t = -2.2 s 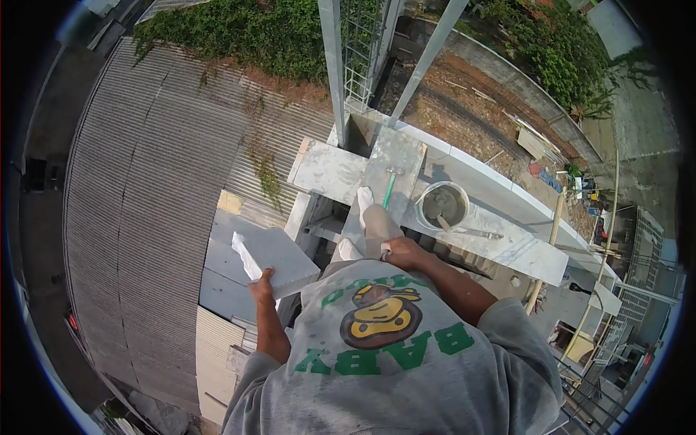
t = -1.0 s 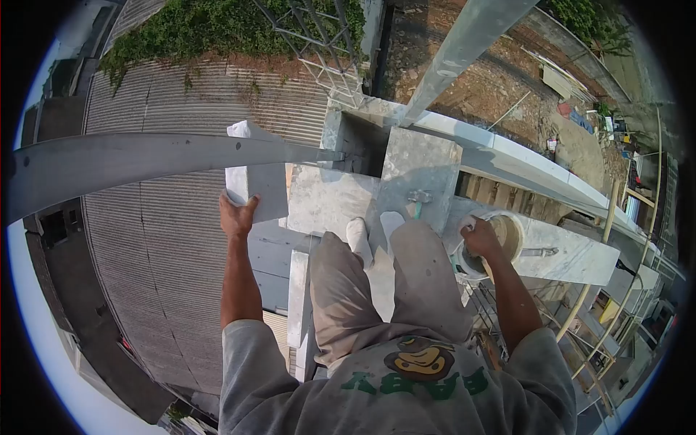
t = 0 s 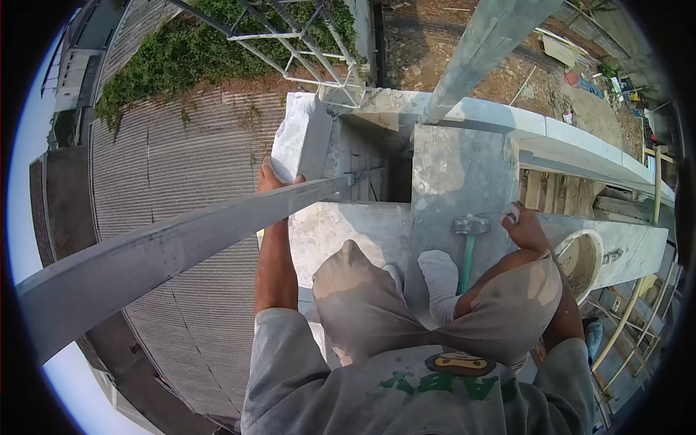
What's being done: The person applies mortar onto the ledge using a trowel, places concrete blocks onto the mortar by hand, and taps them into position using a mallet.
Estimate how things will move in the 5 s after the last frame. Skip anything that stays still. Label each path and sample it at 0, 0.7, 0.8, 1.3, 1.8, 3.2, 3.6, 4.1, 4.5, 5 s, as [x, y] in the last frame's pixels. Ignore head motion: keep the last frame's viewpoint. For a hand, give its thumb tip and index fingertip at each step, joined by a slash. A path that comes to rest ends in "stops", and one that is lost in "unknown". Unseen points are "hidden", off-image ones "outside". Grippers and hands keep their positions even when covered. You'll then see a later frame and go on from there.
white concrete block: [301, 139] [304, 144] [305, 144] [300, 143] [306, 145] [278, 215] [278, 236] stops
wooden-handled trowel: [566, 309] [566, 309] [566, 309] [566, 309] [566, 309] [566, 309] [557, 278] [572, 282] [578, 279] [573, 273]
left hand: [301, 176]/[272, 161] [311, 182]/[277, 171] [311, 182]/[276, 171] [310, 181]/[272, 171] [314, 182]/[279, 171] [268, 225]/[256, 218] [284, 264]/[257, 258] [287, 263]/[259, 260] [280, 251]/[250, 241] [284, 251]/[249, 243]
right hand: [505, 218]/[506, 214] [518, 221]/[519, 222] [517, 222]/[517, 222] [517, 221]/[518, 221] [515, 218]/[517, 221] [542, 247]/[540, 246] [555, 294]/[563, 288] [575, 307]/[579, 300] stops

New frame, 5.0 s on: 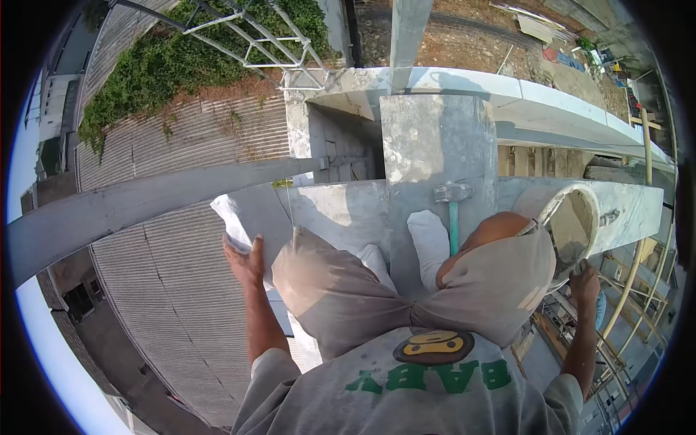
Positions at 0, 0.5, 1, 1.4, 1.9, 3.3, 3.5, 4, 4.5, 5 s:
white concrete block: [254, 221] [254, 216] [255, 214] [253, 212] [255, 212] [253, 205] [247, 201] [249, 200] [250, 201] [269, 226]
wooden-handled trowel: [570, 234] [577, 247] [558, 248] [555, 247] [576, 249] [291, 126] [290, 125] [295, 119] [302, 112] [307, 105]
left hand: [259, 239]/[225, 235] [258, 243]/[247, 232] [255, 238]/[230, 231] [256, 239]/[227, 231] [257, 235]/[228, 230] [265, 234]/[237, 235] [266, 232]/[243, 234] [266, 234]/[239, 233] [266, 234]/[236, 234] [264, 236]/[231, 238]
right hand: [574, 274]/[581, 265] [583, 276]/[586, 275] [557, 270]/[562, 267] [555, 261]/[560, 259] [569, 281]/[568, 280] [304, 120]/[306, 118] [312, 112]/[311, 110] [329, 115]/[325, 114] [334, 111]/[331, 109] [340, 112]/[339, 110]

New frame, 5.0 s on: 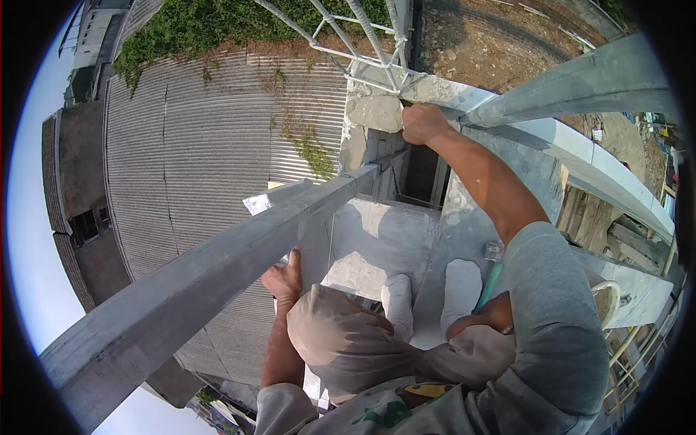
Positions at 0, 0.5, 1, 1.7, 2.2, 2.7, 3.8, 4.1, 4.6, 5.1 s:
white concrete block: [304, 239] [307, 242] [306, 241] [290, 208] [308, 240] [295, 228] [292, 216] [293, 218] [291, 230] [301, 245]
wooden-handled trowel: [380, 113] [372, 103] [377, 107] [348, 109] [341, 111] [605, 259] [582, 327] [581, 333] [594, 255] [374, 143]
right hand: [412, 127]/[410, 123] [405, 114]/[402, 107] [411, 118]/[409, 110] [367, 132]/[364, 129] [368, 132]/[372, 118] [612, 326]/[624, 307] [570, 366]/[577, 356] [562, 366]/[563, 363] [594, 316]/[598, 308] [423, 152]/[420, 136]

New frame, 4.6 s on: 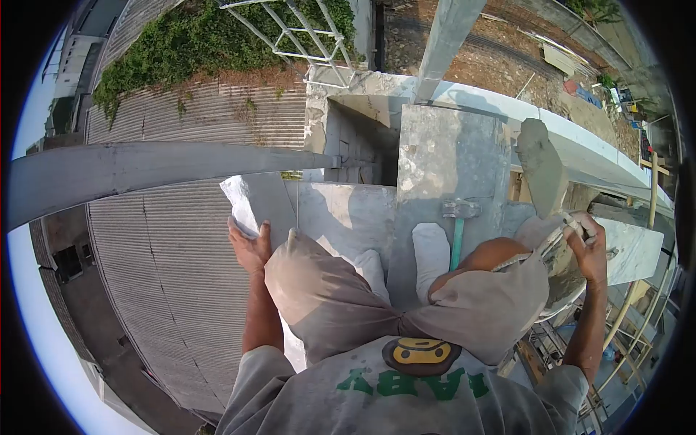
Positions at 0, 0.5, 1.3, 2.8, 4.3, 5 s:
white concrete block: [261, 207] [271, 221] [279, 220] stops
wooden-handled trowel: [543, 174] [323, 117] [308, 123] [323, 97] [335, 111] [329, 105]
right hand: [565, 231]/[568, 224] [366, 121]/[363, 111] [323, 110]/[322, 108] [347, 105]/[347, 107] [369, 118]/[368, 116] [360, 112]/[359, 113]

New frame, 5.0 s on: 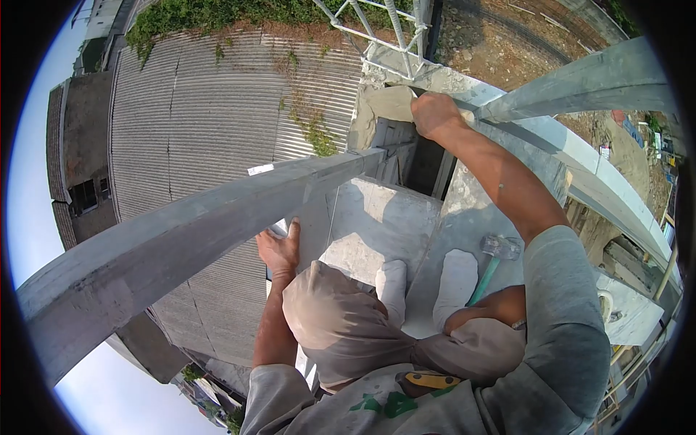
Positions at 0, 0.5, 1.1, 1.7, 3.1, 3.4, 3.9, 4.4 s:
white concrete block: [309, 215] [308, 218] [308, 216] [305, 216] [289, 204] [301, 129] [350, 105] [354, 108]
wooden-handled trowel: [393, 103] [363, 130] [361, 133] [354, 128] [581, 323] [558, 378] [558, 378] hidden
left hand: [297, 222]/[257, 213] [297, 222]/[257, 214] [297, 222]/[256, 212] [297, 222]/[255, 212] [282, 207]/[245, 186] [292, 154]/[257, 129] [345, 130]/[306, 102] [353, 129]/[313, 105]
right hand: [425, 116]/[422, 115] [390, 120]/[394, 121] [377, 126]/[381, 127] [389, 119]/[387, 115] [577, 322]/[589, 318] [535, 325]/[539, 313] [495, 342]/[497, 328] [498, 335]/[501, 322]

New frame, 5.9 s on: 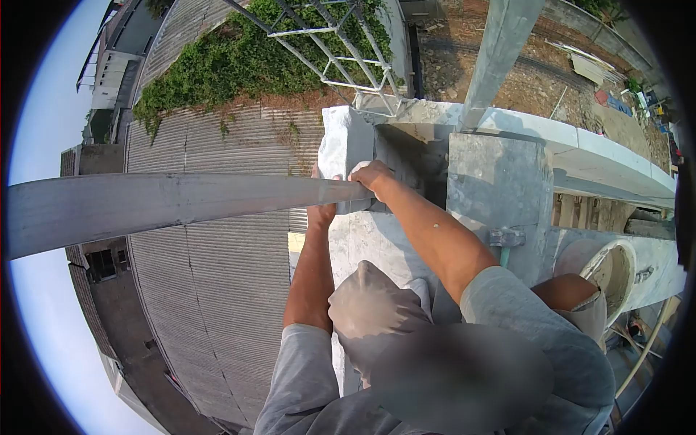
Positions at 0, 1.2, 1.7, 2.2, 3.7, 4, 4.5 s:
green-handled mallet: [506, 245] [506, 245] [506, 245] [506, 245] [502, 212] [475, 181] [436, 159]
left hand: [338, 178]/[317, 163] [341, 181]/[317, 166] [342, 180]/[319, 164] [340, 180]/[319, 165] [339, 175]/[336, 170] [338, 168]/[338, 178] [338, 168]/[337, 168]
right hand: [349, 178]/[351, 176] [350, 175]/[355, 175] [349, 176]/[352, 175] [387, 169]/[395, 161] [510, 228]/[510, 224] [491, 194]/[489, 182] [459, 175]/[459, 166]

